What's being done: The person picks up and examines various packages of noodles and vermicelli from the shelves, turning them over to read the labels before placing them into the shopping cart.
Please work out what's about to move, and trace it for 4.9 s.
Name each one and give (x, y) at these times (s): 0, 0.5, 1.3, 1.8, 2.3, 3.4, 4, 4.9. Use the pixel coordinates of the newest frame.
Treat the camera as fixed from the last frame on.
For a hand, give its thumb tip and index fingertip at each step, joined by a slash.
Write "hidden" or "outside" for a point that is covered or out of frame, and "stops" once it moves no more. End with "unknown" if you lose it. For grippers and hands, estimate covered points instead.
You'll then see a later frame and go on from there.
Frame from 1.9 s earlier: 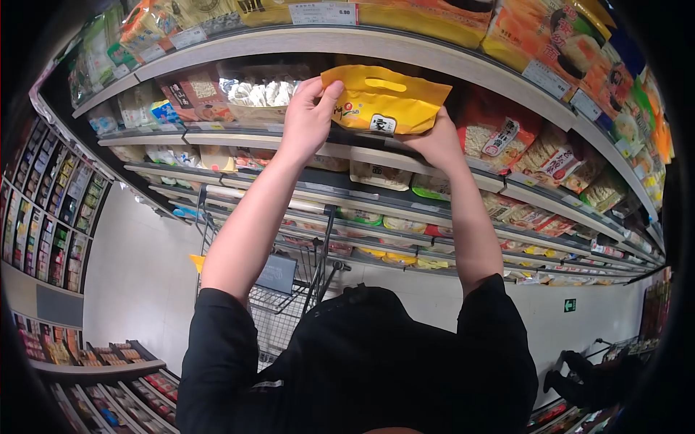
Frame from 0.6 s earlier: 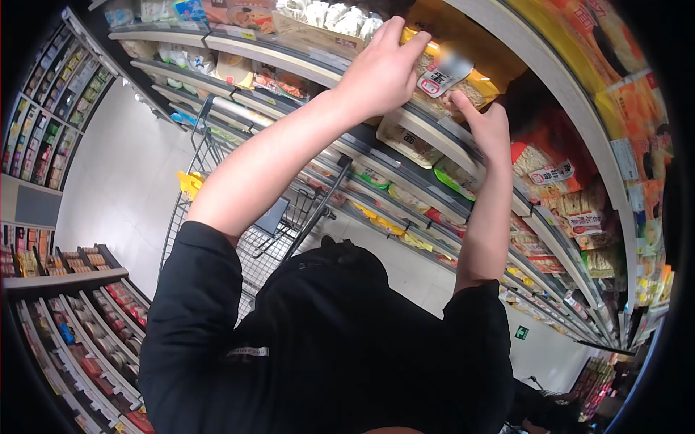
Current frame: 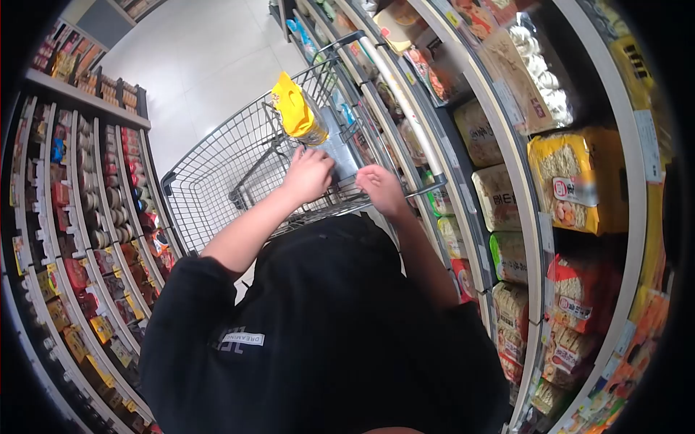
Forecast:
yellow noodle bag: (298, 111) (282, 106) (334, 129) (485, 277) (569, 336) (589, 264) (582, 249) (575, 249)
left hand: (327, 174)/(329, 164) (282, 193)/(285, 189) (280, 156)/(328, 157) (417, 211)/(436, 228) (521, 295)/(539, 267) (562, 280)/(555, 271) (537, 276)/(519, 274) (311, 177)/(310, 177)
right hand: (358, 177)/(358, 175) (295, 117)/(305, 118) (375, 130)/(360, 124) (405, 301)/(444, 285) (524, 336)/(541, 342) (604, 262)/(608, 272) (596, 246)/(617, 260) (411, 189)/(449, 186)

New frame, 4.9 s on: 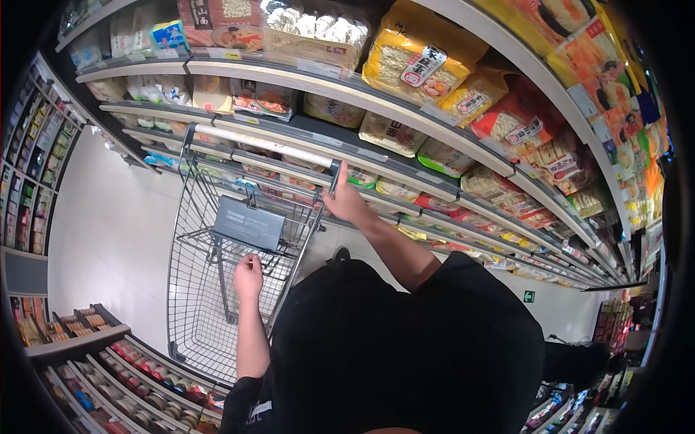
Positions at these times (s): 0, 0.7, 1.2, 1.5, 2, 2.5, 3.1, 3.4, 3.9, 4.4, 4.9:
wire shopping cart: (241, 250) (198, 255) (150, 244) (132, 239) (106, 231) (90, 221) (84, 196) (84, 187) stops
blue and white vermicelli pack: hidden hidden (87, 49) (87, 49) (87, 49) (87, 49) (87, 49) (87, 49) (87, 49) (83, 52) (51, 94)
left hand: (256, 255)/(256, 256) (209, 262)/(215, 259) (160, 261)/(165, 256) (140, 254)/(144, 249) (109, 239)/(113, 235) (90, 223)/(89, 215) (79, 200)/(78, 192) (76, 192)/(75, 184) (72, 185)/(72, 180) (70, 181)/(67, 175) (56, 139)/(57, 130)
right hand: (324, 194)/(347, 163) (254, 167)/(264, 158) (188, 163)/(197, 154) (157, 159)/(165, 149) (120, 156)/(129, 149) (100, 149)/(110, 143) (94, 128)/(103, 124) (94, 123)/(100, 119) (87, 45)/(95, 46) (79, 51)/(92, 44) (51, 100)/(56, 81)

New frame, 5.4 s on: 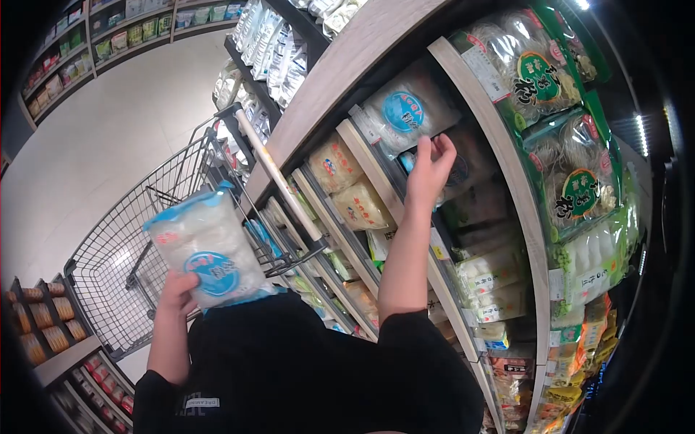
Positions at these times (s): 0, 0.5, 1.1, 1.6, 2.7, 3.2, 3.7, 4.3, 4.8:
blue and white vermicelli pack: (208, 250) (166, 258) (139, 277) (150, 310) (186, 186) (189, 191) (189, 191) (189, 191) hidden
blue and white vermicelli pack: (410, 109) (429, 133) (207, 198) (192, 198) (208, 222) (208, 222) (208, 222) (208, 222) hidden
blue and white vermicelli pack: (456, 168) (456, 168) (456, 168) (456, 168) (456, 168) (456, 168) (450, 174) (274, 182) (188, 189)
left hand: (193, 278)/(206, 247) (148, 284)/(157, 257) (125, 301)/(135, 271) (139, 333)/(139, 305) (200, 251)/(199, 248) (205, 250)/(205, 246) (207, 252)/(208, 249) (202, 252)/(201, 252) (203, 252)/(201, 253)
right hand: (422, 137)/(439, 137) (421, 145)/(445, 145) (210, 192)/(219, 181) (199, 196)/(205, 176) (187, 191)/(197, 175) (364, 192)/(368, 187) (451, 191)/(447, 204) (283, 208)/(293, 183) (193, 186)/(201, 175)

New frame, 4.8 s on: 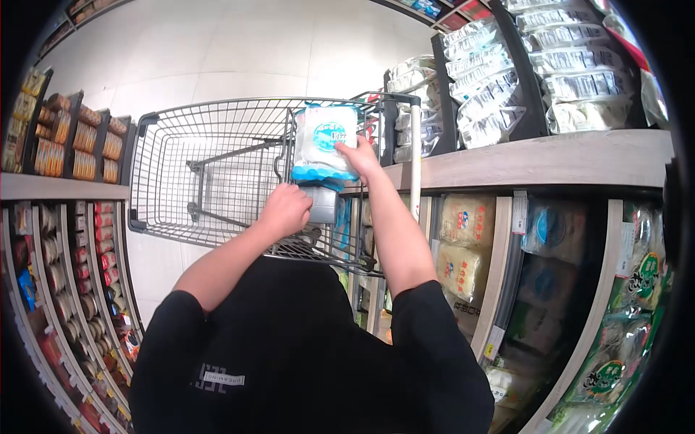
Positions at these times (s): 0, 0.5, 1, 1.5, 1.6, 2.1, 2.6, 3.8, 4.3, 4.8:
green and white vermicelli pack: (498, 387) (498, 387) (498, 387) (498, 387) (498, 387) (498, 387) (499, 383) (461, 416) (485, 390) (320, 251)
green and white vermicelli pack: hidden hidden hidden hidden hidden hidden hidden (477, 433) (504, 368) (372, 259)
left hand: (306, 211)/(303, 211) (310, 213)/(310, 212) (313, 224)/(313, 223) (310, 229)/(313, 228) (310, 227)/(312, 226) (454, 363)/(462, 370) (499, 390)/(510, 372) (476, 403)/(489, 406) (457, 398)/(488, 380) (318, 265)/(312, 242)
right hand: (335, 144)/(345, 139) (328, 150)/(351, 134) (341, 161)/(355, 144) (409, 290)/(418, 285) (443, 327)/(452, 326) (487, 406)/(498, 413) (483, 405)/(497, 410) outside (474, 382)/(494, 376) (372, 250)/(378, 238)

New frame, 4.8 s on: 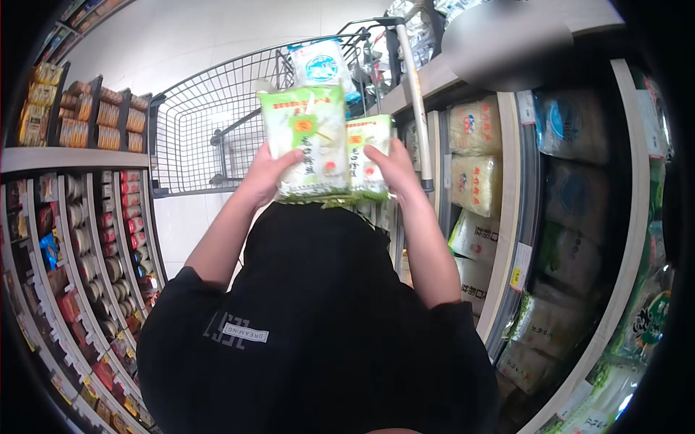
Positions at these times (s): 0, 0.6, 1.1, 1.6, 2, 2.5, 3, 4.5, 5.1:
blue and white vermicelli pack: (320, 67) (320, 67) (320, 67) (320, 67) (320, 67) (320, 72) (329, 65) (398, 130) (355, 92)
green and white vermicelli pack: (306, 144) (240, 166) (244, 168) (247, 169) (247, 171) (244, 170) (231, 155) (303, 132) (247, 128)
green and white vermicelli pack: (367, 157) (323, 147) (334, 142) (330, 144) (329, 146) (322, 146) stops
left hand: (301, 153)/(299, 136) (228, 174)/(231, 164) (232, 175)/(234, 166) (235, 176)/(238, 168) (237, 178)/(239, 170) (233, 176)/(236, 170) (220, 159)/(223, 154) (284, 87)/(341, 89) (206, 110)/(265, 87)
right hand: (366, 148)/(375, 141) (329, 135)/(331, 138) (337, 130)/(339, 132) (338, 135)/(347, 129) (337, 140)/(349, 133) (322, 104)/(329, 93) (307, 85)/(334, 59) (440, 155)/(411, 119) (382, 92)/(360, 78)

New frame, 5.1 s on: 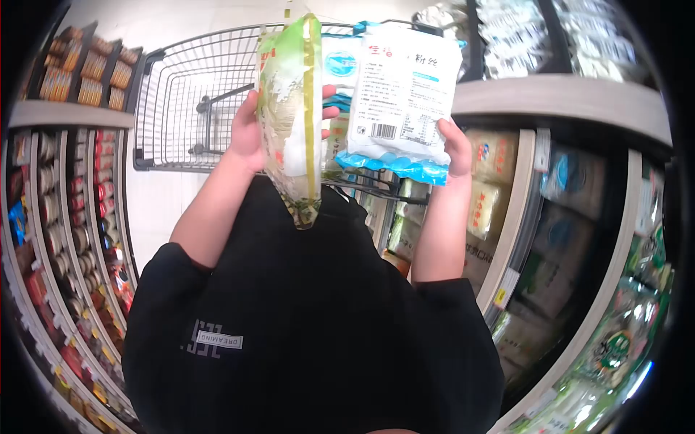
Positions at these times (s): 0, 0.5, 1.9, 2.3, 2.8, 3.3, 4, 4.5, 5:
wire shopping cart: (266, 109) (266, 109) (266, 109) (266, 109) (266, 109) (266, 109) (295, 133) (319, 138) (322, 160)
blue and white vermicelli pack: (402, 103) (372, 66) (330, 77) stops
green and white vermicelli pack: (291, 119) (239, 131) (327, 143) (345, 144) (337, 142) (330, 141) (318, 158) stops
left hand: (245, 86)/(318, 76) (186, 123)/(222, 104) (331, 122)/(339, 127) (340, 165)/(336, 127) (337, 175)/(331, 146) (335, 189)/(333, 170) (323, 211)/(324, 197) (339, 220)/(350, 201) (351, 230)/(349, 215)
right hand: (443, 121)/(415, 93) (368, 60)/(366, 53) (357, 159)/(354, 142) (365, 151)/(367, 146) (355, 147)/(353, 143) (357, 168)/(372, 152) (367, 203)/(365, 197) (406, 234)/(411, 226) (397, 257)/(403, 252)

